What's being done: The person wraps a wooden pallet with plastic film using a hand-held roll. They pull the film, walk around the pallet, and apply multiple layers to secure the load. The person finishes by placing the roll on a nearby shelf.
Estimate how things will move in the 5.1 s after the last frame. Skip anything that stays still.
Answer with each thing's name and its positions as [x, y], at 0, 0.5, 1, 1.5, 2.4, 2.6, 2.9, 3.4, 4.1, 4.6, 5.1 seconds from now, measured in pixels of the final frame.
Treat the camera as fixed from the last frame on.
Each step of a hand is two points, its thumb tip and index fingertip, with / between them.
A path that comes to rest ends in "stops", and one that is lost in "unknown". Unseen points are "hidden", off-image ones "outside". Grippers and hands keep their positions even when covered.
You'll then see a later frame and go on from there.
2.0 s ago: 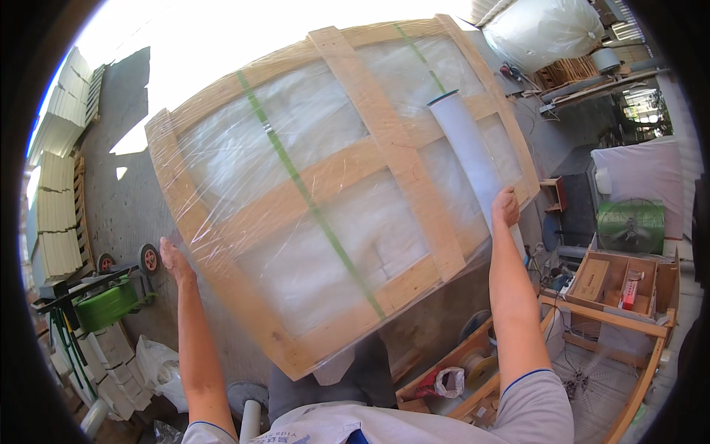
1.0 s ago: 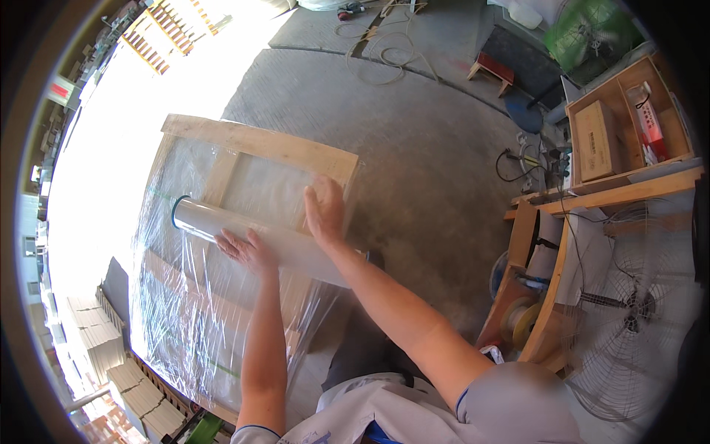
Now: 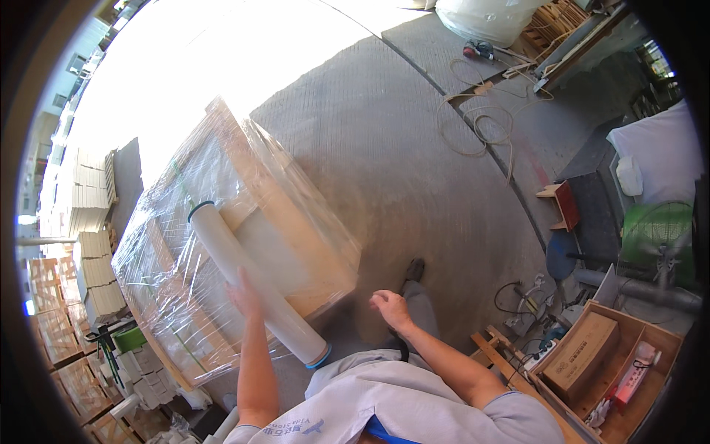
stretch film roll with blue end caps: [253, 289] [263, 281] [269, 264] [269, 263] [314, 242] [356, 212] [406, 175] [422, 156] [421, 151] [422, 149] [423, 145]
left hand: [240, 269]/[227, 281] [254, 270]/[237, 279] [282, 259]/[252, 276] [290, 248]/[262, 265] [375, 339]/[380, 335] [407, 303]/[414, 305] [448, 248]/[455, 246] [449, 221]/[458, 218] [451, 216]/[458, 210] stops
right hand: [375, 294]/[374, 294] [371, 203]/[367, 208] [271, 153]/[267, 167] [221, 185]/[223, 178] [246, 166]/[263, 167] [287, 142]/[301, 142] [352, 122]/[356, 116] [389, 94]/[387, 101] [399, 199]/[395, 207] [367, 183]/[353, 193] [374, 145]/[358, 160]

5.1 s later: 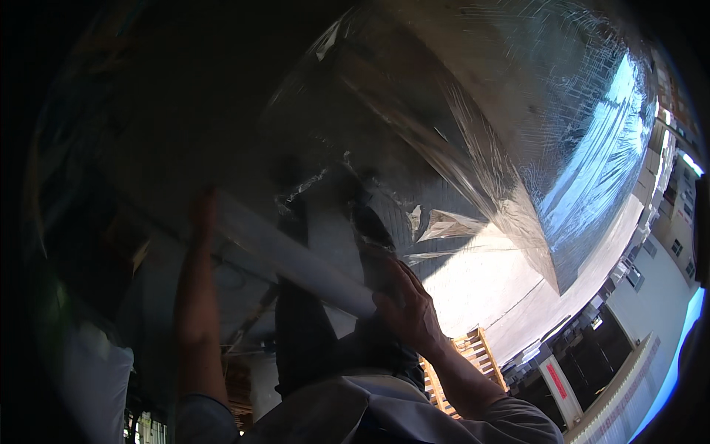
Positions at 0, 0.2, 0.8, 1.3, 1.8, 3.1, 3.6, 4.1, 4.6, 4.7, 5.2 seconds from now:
stretch film roll with blue end caps: [294, 259] [292, 260] [289, 260] [284, 267] [286, 264] [256, 261] [232, 276] [204, 263] [159, 245] [152, 243] [129, 260]
left hand: [215, 188]/[208, 193] [208, 189]/[202, 194] [211, 189]/[206, 199] [199, 208]/[196, 220] [198, 207]/[196, 221] [215, 298]/[219, 301] [215, 281]/[212, 284] [195, 273]/[193, 274] [150, 260]/[154, 271] [145, 261]/[153, 273] [132, 274]/[143, 285]
right hand: [376, 291]/[393, 255] [387, 232]/[397, 211] [369, 253]/[373, 228] [299, 186]/[316, 186] [335, 244]/[334, 235] [498, 267]/[500, 263] [357, 80]/[351, 33] outside outside outside outside

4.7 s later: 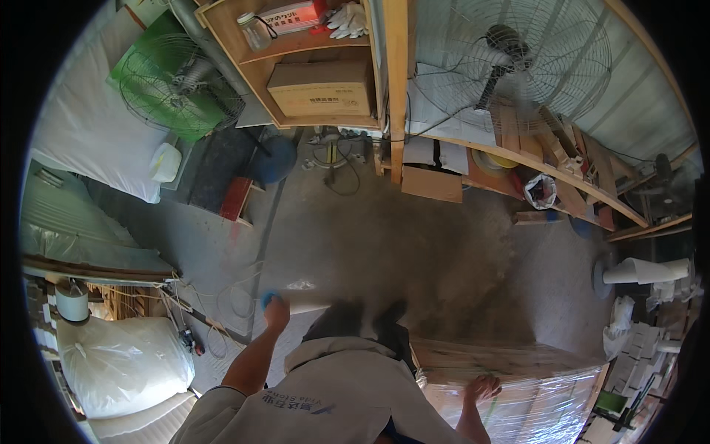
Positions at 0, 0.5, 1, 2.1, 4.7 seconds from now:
stretch film roll with blue end caps: [298, 303] [277, 278] [235, 263] [103, 154] hidden
left hand: [288, 300]/[279, 303] [268, 281]/[262, 288] [229, 266]/[225, 271] [85, 163]/[85, 170] [237, 184]/[238, 187]
right hand: [484, 376]/[486, 377] [449, 327]/[448, 329] [385, 284]/[388, 281] [280, 191]/[285, 195] [300, 262]/[300, 263]

